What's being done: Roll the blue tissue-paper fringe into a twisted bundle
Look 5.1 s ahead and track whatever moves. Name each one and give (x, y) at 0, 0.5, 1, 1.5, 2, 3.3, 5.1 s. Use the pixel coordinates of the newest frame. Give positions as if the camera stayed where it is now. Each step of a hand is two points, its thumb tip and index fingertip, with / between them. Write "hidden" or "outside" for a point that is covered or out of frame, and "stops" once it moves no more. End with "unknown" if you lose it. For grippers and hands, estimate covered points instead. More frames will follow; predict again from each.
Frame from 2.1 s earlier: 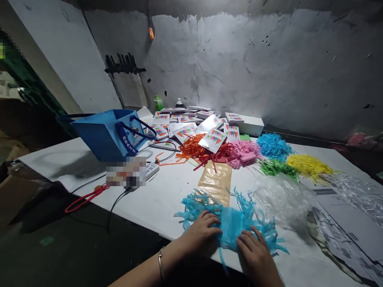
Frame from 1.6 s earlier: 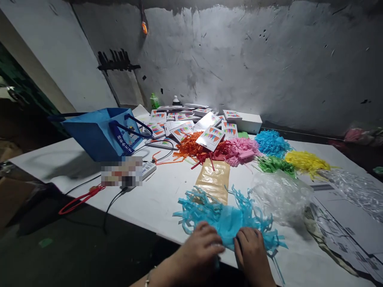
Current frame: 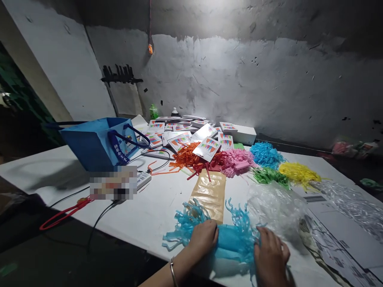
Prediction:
blue tissue-paper fringe: (226, 239) (222, 243) (225, 248) (222, 251) (219, 250) (220, 251) (220, 241)
left hand: (216, 229)/(215, 232) (215, 236)/(219, 226) (219, 245)/(221, 245) (220, 253)/(221, 253) (209, 242)/(209, 248) (210, 245)/(209, 250) (222, 249)/(217, 248)
right hand: (260, 239)/(256, 231) (236, 243)/(226, 240) (289, 260)/(289, 249) (234, 258)/(223, 251) (230, 241)/(230, 249) (233, 248)/(230, 255) unknown

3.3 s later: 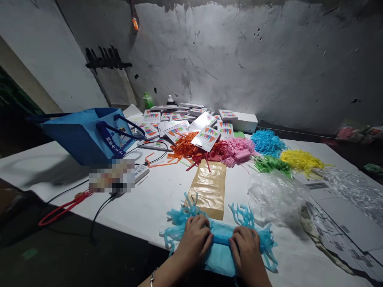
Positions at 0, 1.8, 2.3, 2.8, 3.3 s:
blue tissue-paper fringe: (221, 239) (220, 229) (222, 229) (246, 220) (259, 243)
left hand: (210, 234)/(210, 239) (222, 236)/(218, 235) (221, 240)/(219, 238) (220, 238)/(220, 232) (249, 251)/(258, 249)

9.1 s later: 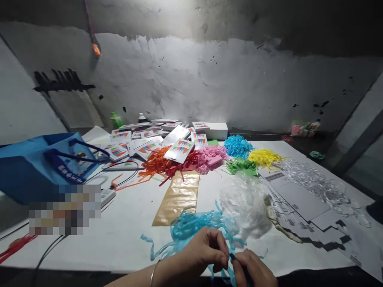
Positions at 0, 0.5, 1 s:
blue tissue-paper fringe: (208, 236) (195, 240) (188, 243)
left hand: (230, 263)/(221, 258) (203, 272)/(196, 272) (191, 278)/(189, 285)

